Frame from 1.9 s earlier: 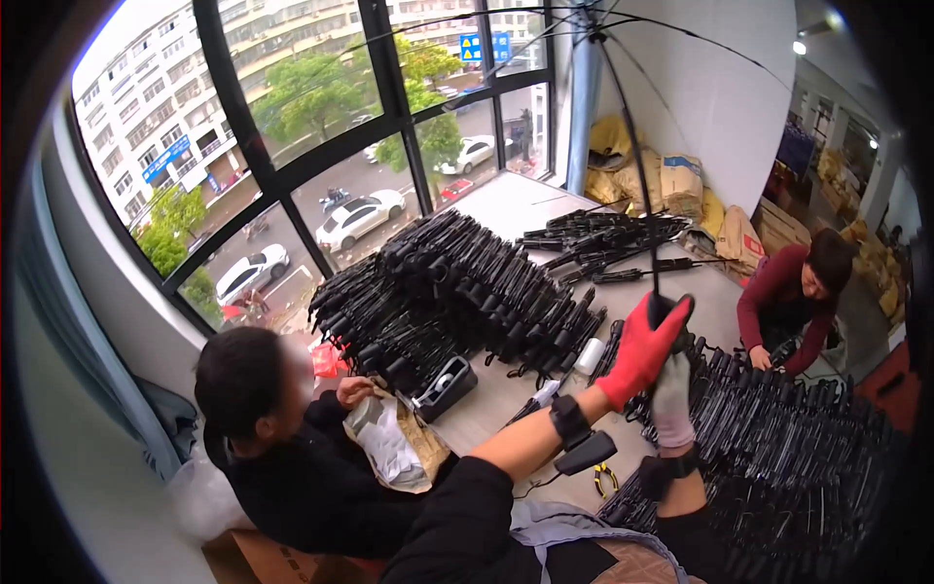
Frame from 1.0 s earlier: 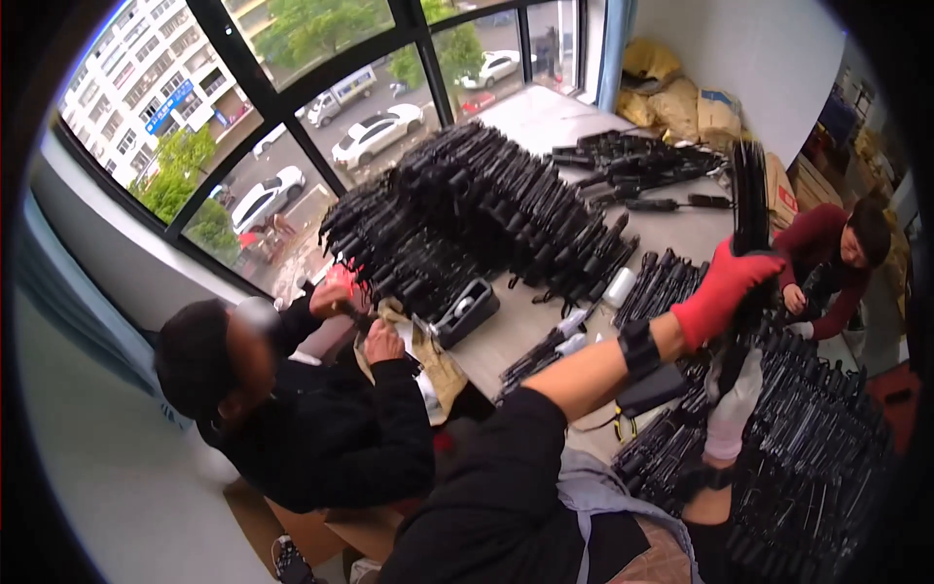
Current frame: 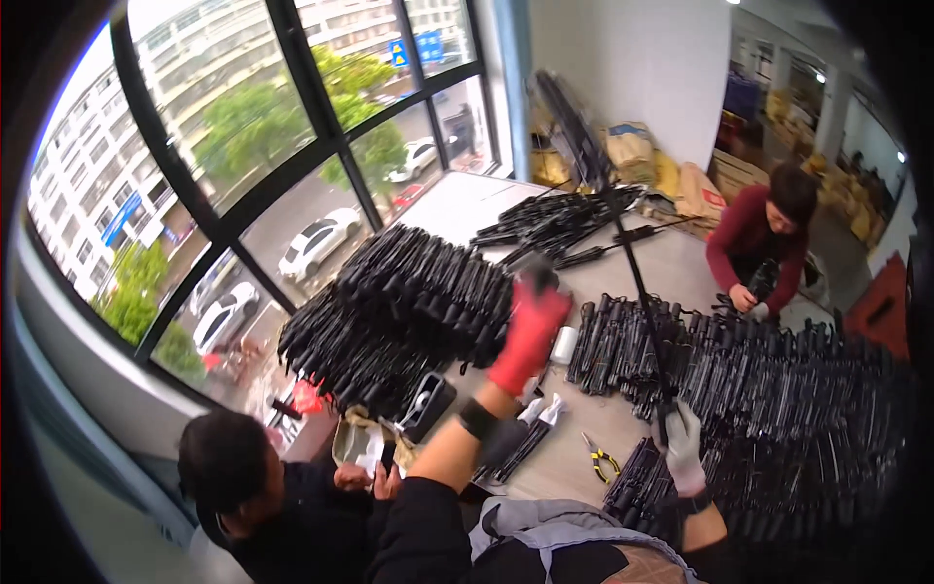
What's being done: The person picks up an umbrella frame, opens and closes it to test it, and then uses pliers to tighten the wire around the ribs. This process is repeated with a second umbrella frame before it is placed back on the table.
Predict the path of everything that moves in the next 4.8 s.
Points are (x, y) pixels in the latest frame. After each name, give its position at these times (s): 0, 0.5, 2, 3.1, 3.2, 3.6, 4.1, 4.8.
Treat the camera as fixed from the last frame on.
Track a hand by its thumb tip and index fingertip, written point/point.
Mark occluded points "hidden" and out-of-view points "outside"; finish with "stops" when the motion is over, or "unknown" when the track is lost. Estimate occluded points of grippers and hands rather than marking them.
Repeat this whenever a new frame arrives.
black folding umbrella frame: (620, 234) (591, 284) (541, 418) (569, 456) (569, 456) (568, 452) (560, 452) (542, 421)
yellow-handled pliers: (600, 458) (600, 458) (596, 455) (649, 411) (647, 411) (645, 408) (635, 401) (580, 483)
left hand: (568, 286)/(549, 249) (552, 177)/(586, 189) (556, 401)/(561, 405) (590, 462)/(583, 461) (589, 461)/(582, 460) (587, 458)/(587, 458) (585, 451)/(578, 455) (559, 413)/(559, 410)
right hand: (670, 409)/(658, 414) (659, 464)/(664, 454) (596, 472)/(605, 457) (671, 420)/(657, 400) (671, 421)/(659, 401) (671, 416)/(654, 400) (649, 403)/(644, 391) (584, 494)/(592, 479)

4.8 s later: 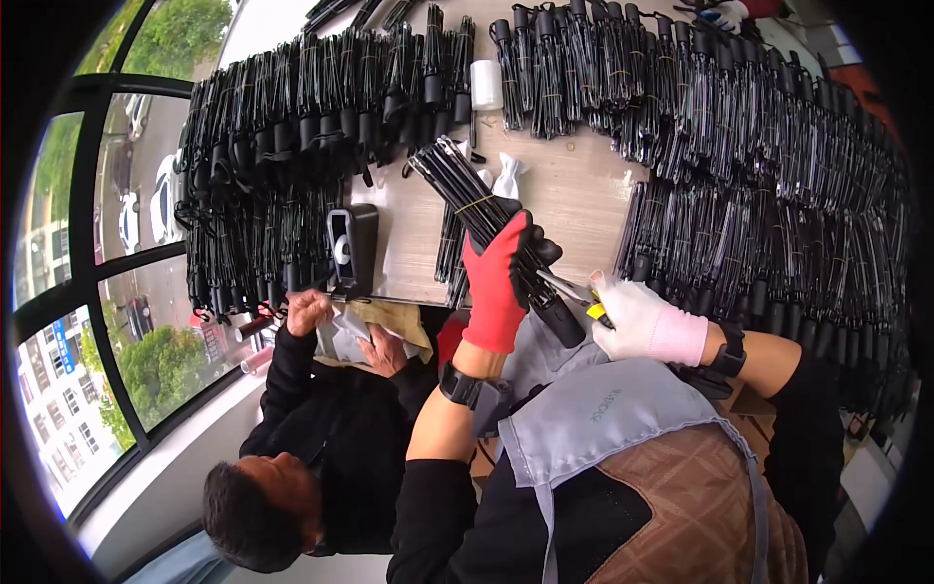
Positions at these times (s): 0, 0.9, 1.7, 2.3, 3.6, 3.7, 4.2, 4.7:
black folding umbrella frame: (499, 238) (263, 228) hidden hidden hidden hidden hidden hidden
black folding umbrella frame: hidden hidden (674, 60) (622, 146) (648, 204) (649, 207) (603, 226) (616, 225)
yellow-handled pliers: (587, 301) (601, 234) stops
left hand: (520, 219)/(517, 210) (279, 242)/(258, 229) (686, 81)/(663, 27) (643, 159)/(626, 124) (683, 230)/(681, 180) (696, 253)/(692, 198) (642, 246)/(634, 214) (648, 265)/(642, 223)
right hand: (600, 322)/(602, 289) (601, 157)/(611, 147) (728, 79)/(707, 73) (652, 126)/(664, 90) (706, 236)/(701, 178) (686, 234)/(685, 171) (662, 241)/(660, 185) (682, 258)/(670, 212)

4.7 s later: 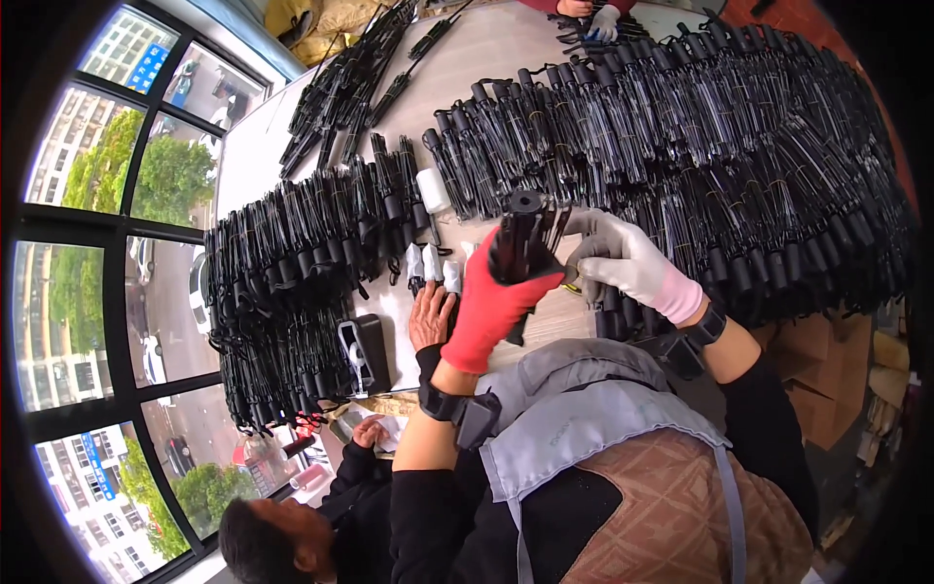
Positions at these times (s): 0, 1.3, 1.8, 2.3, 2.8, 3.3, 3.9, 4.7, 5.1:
black folding umbrella frame: (521, 260) (471, 230) (409, 155) (377, 102) (195, 59) (322, 184) (411, 101) (307, 120) (355, 170)
left hand: (557, 279)/(543, 250) (467, 200)/(482, 177) (405, 125)/(432, 108) (374, 93)/(397, 89) (440, 124)/(443, 129) (194, 171)/(221, 125) (405, 66)/(418, 73) (254, 252)/(241, 237) (194, 180)/(242, 100)
right hand: (585, 261)/(564, 232) (558, 250)/(539, 270) (509, 222)/(512, 221) (450, 184)/(452, 190) (467, 170)/(451, 181) (612, 266)/(599, 263) (511, 156)/(491, 149) (578, 230)/(559, 241) (646, 279)/(624, 290)

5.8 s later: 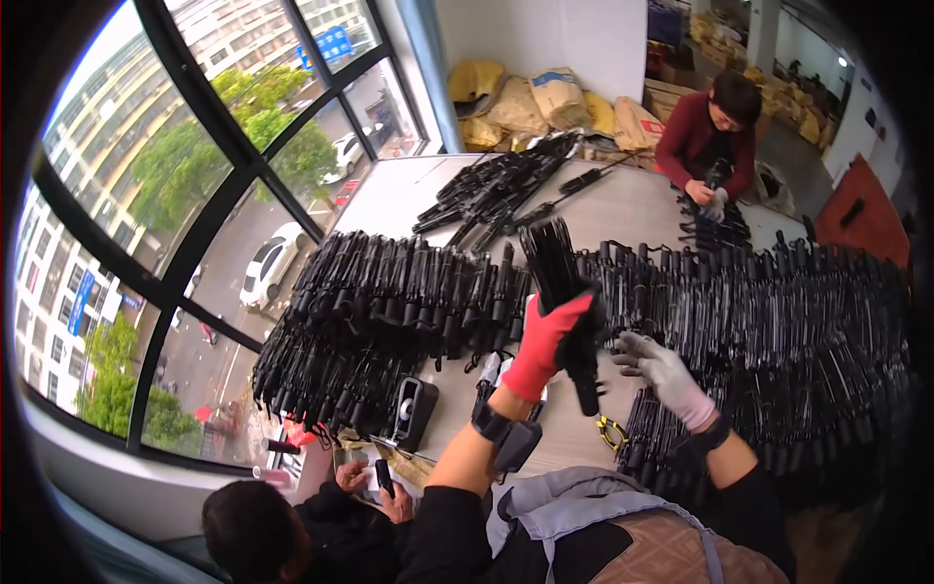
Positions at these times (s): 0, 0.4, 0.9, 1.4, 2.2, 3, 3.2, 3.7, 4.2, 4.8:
black folding umbrella frame: (566, 314) (582, 358) (543, 381) (508, 431) (561, 437) (574, 437) (574, 437) (556, 433) (553, 405) (556, 406)
yellow-handled pliers: (610, 431) (610, 431) (610, 431) (602, 420) (653, 390) (650, 376) (649, 377) (617, 351) (629, 435) (612, 432)
left hand: (585, 287)/(592, 284) (598, 368)/(592, 355) (567, 370)/(563, 366) (524, 406)/(531, 416) (585, 439)/(585, 427) (598, 444)/(585, 437) (598, 443)/(588, 435) (582, 423)/(575, 420) (565, 392)/(571, 379) (575, 398)/(572, 385)
right hand: (641, 349)/(628, 332) (640, 336)/(635, 302) (604, 400)/(606, 392) (609, 428)/(601, 419) (655, 405)/(633, 374) (677, 373)/(657, 353) (672, 371)/(659, 355) (630, 342)/(624, 335) (623, 452)/(625, 445) (619, 422)/(619, 410)

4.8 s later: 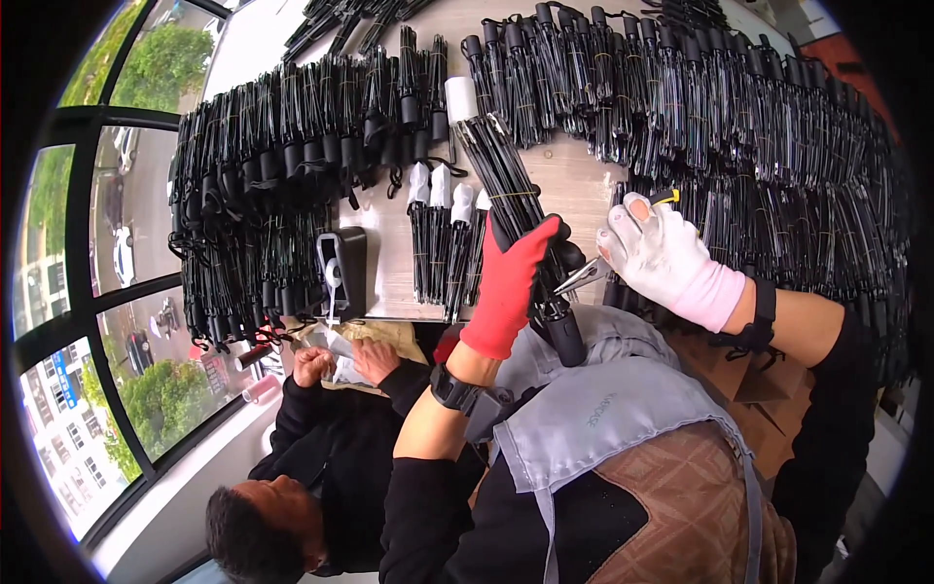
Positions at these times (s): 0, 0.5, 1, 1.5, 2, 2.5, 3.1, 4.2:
black folding umbrella frame: (521, 237) (491, 250) (496, 248) (489, 249) (495, 248) (496, 247) (485, 222) (516, 244)
yellow-handled pliers: (607, 261) (596, 291) (590, 311) (591, 314) (592, 317) (594, 327) (627, 284) (588, 136)
left hand: (549, 223)/(539, 199) (505, 226)/(491, 221) (516, 227)/(501, 222) (515, 229)/(496, 222) (517, 230)/(511, 226) (534, 244)/(508, 238) (503, 208)/(509, 192) (542, 243)/(538, 234)
right hand: (618, 251)/(615, 233) (602, 313)/(605, 287) (600, 330)/(601, 296) (598, 331)/(600, 296) (599, 334)/(602, 297) (606, 345)/(607, 313) (614, 305)/(610, 298) (613, 137)/(598, 121)

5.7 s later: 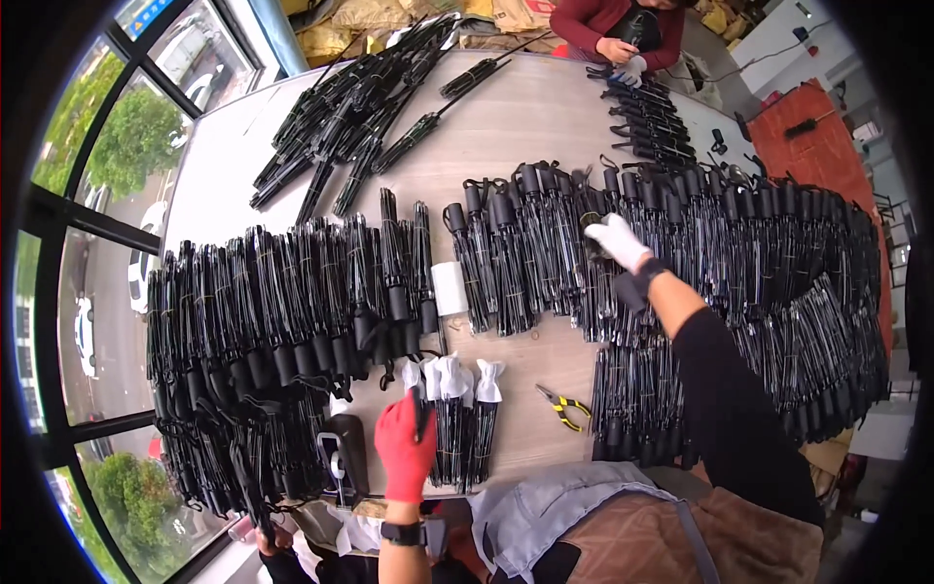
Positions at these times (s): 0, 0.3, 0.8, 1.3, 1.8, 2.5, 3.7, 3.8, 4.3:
black folding umbrella frame: (598, 241) (608, 316) (479, 433) (502, 485) (491, 488) (549, 431) (130, 289) (154, 267) (441, 471)
left hand: (430, 415)/(412, 394) (588, 338)/(599, 297) (379, 405)/(400, 365) (519, 463)/(497, 442) (499, 462)/(485, 440) (568, 446)/(578, 376) (634, 442)/(610, 394) (637, 453)/(616, 396) (97, 357)/(170, 244)
right hand: (591, 230)/(596, 230) (629, 337)/(605, 322) (563, 487)/(558, 472) (515, 479)/(509, 471) (598, 461)/(601, 466) (604, 486)/(608, 436) (618, 447)/(578, 422) (622, 447)/(586, 424) (681, 449)/(648, 446)

